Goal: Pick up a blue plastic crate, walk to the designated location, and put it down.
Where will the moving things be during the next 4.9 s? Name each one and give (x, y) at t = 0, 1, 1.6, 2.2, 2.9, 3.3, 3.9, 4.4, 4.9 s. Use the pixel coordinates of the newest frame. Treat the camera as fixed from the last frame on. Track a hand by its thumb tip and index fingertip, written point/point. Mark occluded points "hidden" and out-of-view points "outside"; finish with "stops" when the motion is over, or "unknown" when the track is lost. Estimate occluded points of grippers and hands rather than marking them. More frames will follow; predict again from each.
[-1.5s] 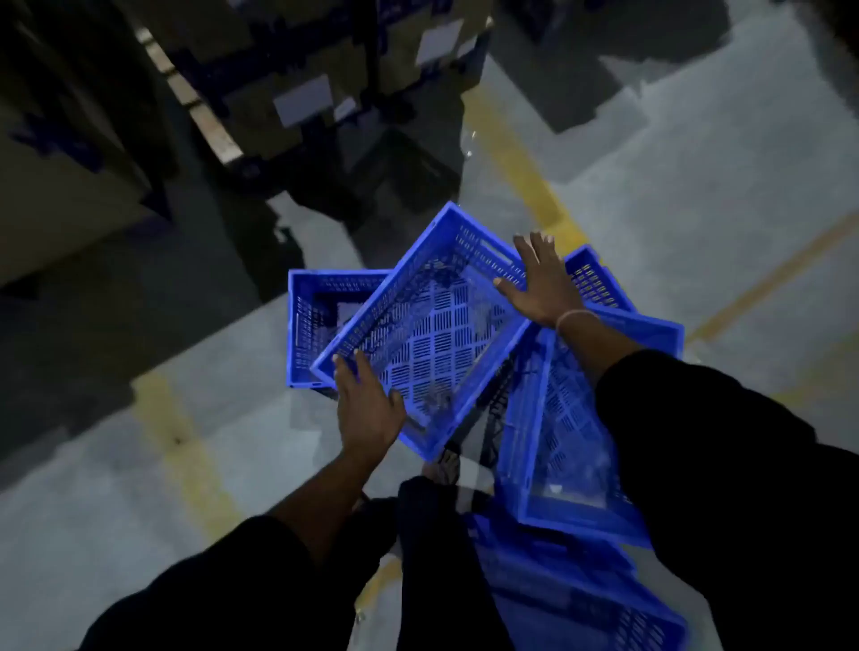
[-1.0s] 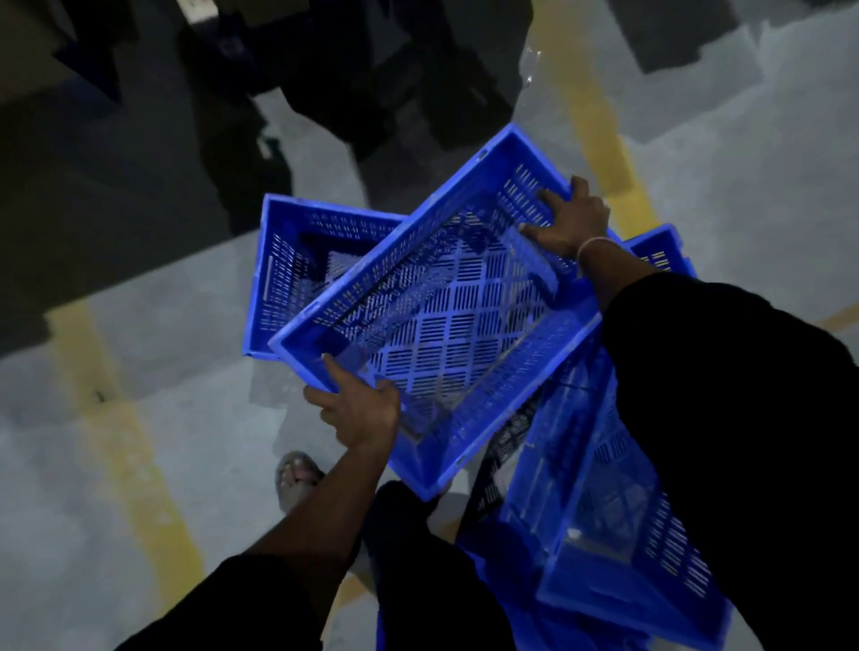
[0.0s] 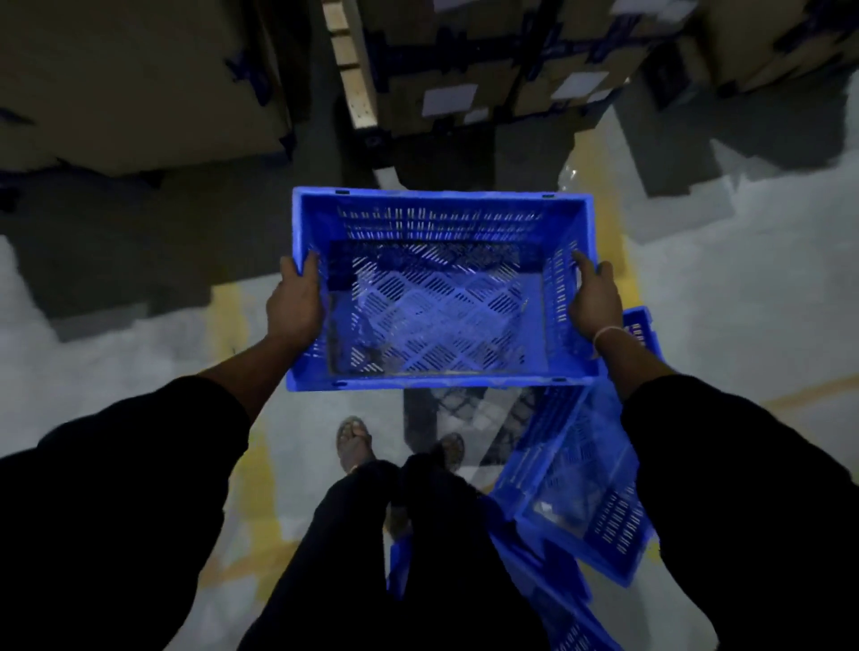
blue plastic crate with lattice bottom: (443, 291) (123, 340) outside outside outside outside outside hidden hidden
left hand: (317, 275)/(309, 258) outside outside outside outside outside unknown
right hand: (584, 299)/(578, 259) (309, 174)/(248, 106) outside outside outside outside unknown

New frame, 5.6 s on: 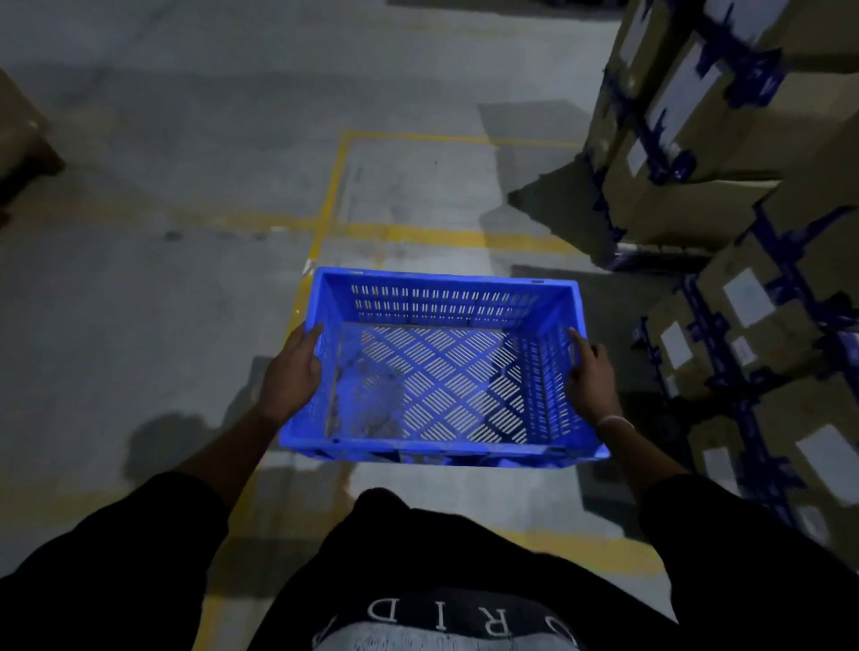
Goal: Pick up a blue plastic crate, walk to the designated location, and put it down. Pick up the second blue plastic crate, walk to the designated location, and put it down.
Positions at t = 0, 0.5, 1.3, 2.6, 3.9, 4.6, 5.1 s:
blue plastic crate with lattice bottom: (446, 369) (426, 223) (434, 172) (429, 227) (427, 225) (427, 225) hidden
left hand: (313, 361)/(318, 328) (327, 218)/(335, 197) (366, 173)/(369, 159) (392, 221)/(389, 218) (439, 124)/(452, 112) (446, 222)/(480, 221) (406, 375)/(450, 391)
right hand: (576, 377)/(571, 333) (523, 233)/(523, 205) (499, 181)/(500, 166) (471, 239)/(476, 226) (481, 157)/(513, 153) (437, 283)/(461, 313) (315, 474)/(309, 536)

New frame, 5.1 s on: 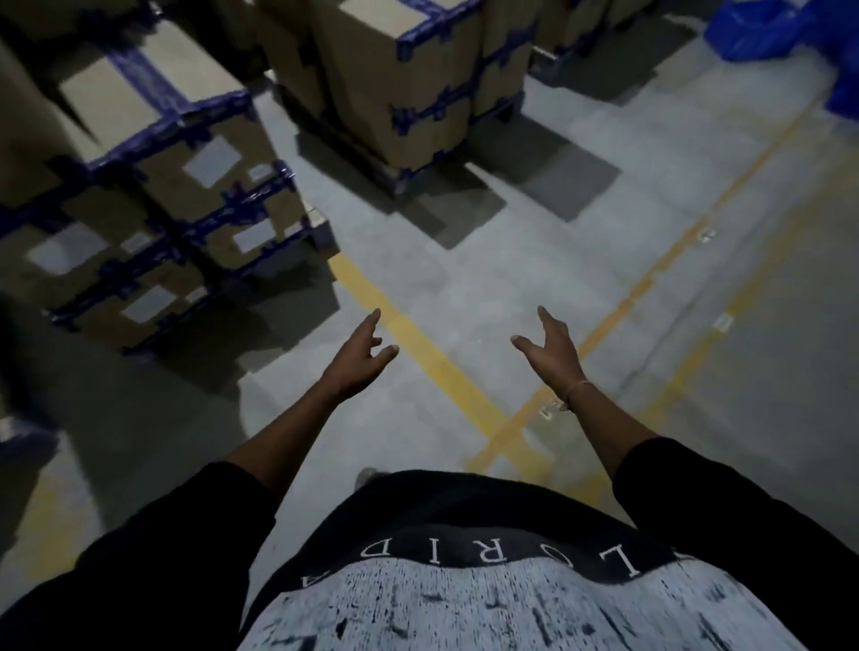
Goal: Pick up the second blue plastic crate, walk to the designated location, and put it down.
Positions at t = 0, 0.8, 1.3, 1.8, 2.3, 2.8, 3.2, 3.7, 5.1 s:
left hand: (397, 346)/(378, 310) (555, 168)/(555, 148) (648, 98)/(644, 86) (701, 33)/(693, 27) outside outside outside outside outside
right hand: (516, 335)/(541, 308) (664, 210)/(689, 220) (749, 140)/(760, 162) (802, 68)/(809, 84) (832, 20)/(832, 44) outside outside outside outside

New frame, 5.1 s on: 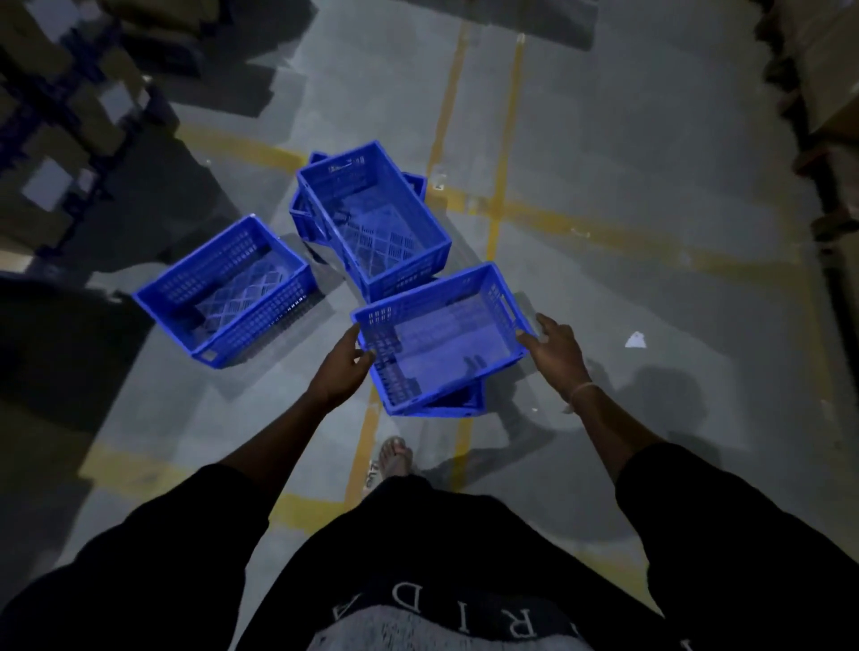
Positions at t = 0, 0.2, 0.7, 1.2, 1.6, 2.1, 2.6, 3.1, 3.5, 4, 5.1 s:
blue plastic crate with solid bottom: (443, 337) (443, 337) (443, 337) (443, 336) (445, 333) (446, 321) (442, 355) (398, 442) (315, 600) outside outside
left hand: (377, 349)/(360, 321) (380, 334)/(359, 312) (392, 339)/(366, 328) (392, 351)/(359, 335) (394, 352)/(360, 329) (389, 354)/(345, 321) (383, 447)/(324, 417) (375, 617)/(294, 641) outside outside unknown
right hand: (521, 333)/(535, 318) (515, 306)/(531, 292) (507, 303)/(514, 287) (496, 312)/(497, 293) (506, 308)/(500, 289) (521, 281)/(511, 254) (517, 263)/(490, 236) (429, 302)/(389, 288) (307, 436)/(247, 436) outside unknown

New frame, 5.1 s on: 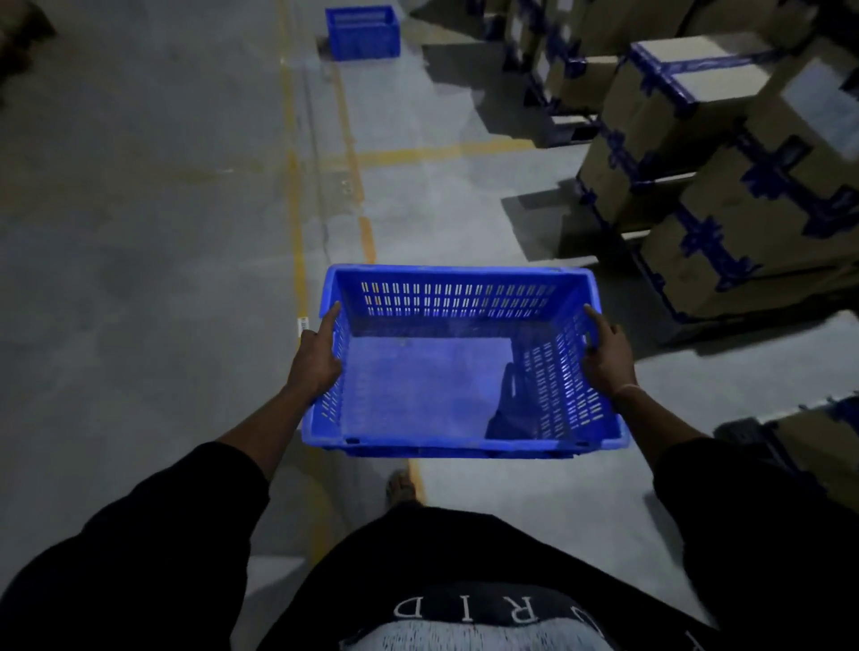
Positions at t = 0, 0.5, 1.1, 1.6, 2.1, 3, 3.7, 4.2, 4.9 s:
blue plastic crate with solid bottom: (463, 362) (438, 217) (431, 101) (398, 39) outside outside outside outside outside
left hand: (334, 359)/(337, 303) (333, 225)/(334, 179) (340, 117)/(337, 78) (325, 51)/(323, 20) (330, 5)/outside outside outside outside outside
right hand: (592, 353)/(590, 311) (535, 205)/(532, 179) (507, 84)/(501, 63) (466, 27)/(463, 13) outside outside outside outside outside

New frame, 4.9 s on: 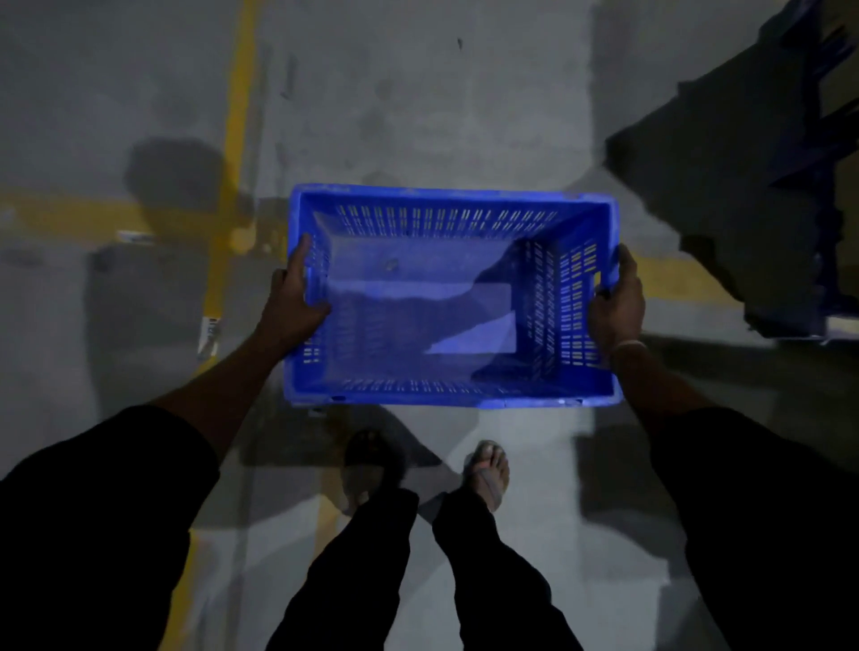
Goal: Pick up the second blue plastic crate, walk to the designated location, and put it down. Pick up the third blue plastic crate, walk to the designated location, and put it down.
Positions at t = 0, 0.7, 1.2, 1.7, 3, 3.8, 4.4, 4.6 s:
left hand: (331, 308)/(308, 239) (342, 300)/(330, 231) (346, 298)/(344, 235) (371, 311)/(350, 223) outside unknown
right hand: (603, 298)/(621, 254) (581, 299)/(610, 250) (573, 297)/(596, 256) (562, 311)/(593, 265) outside unknown

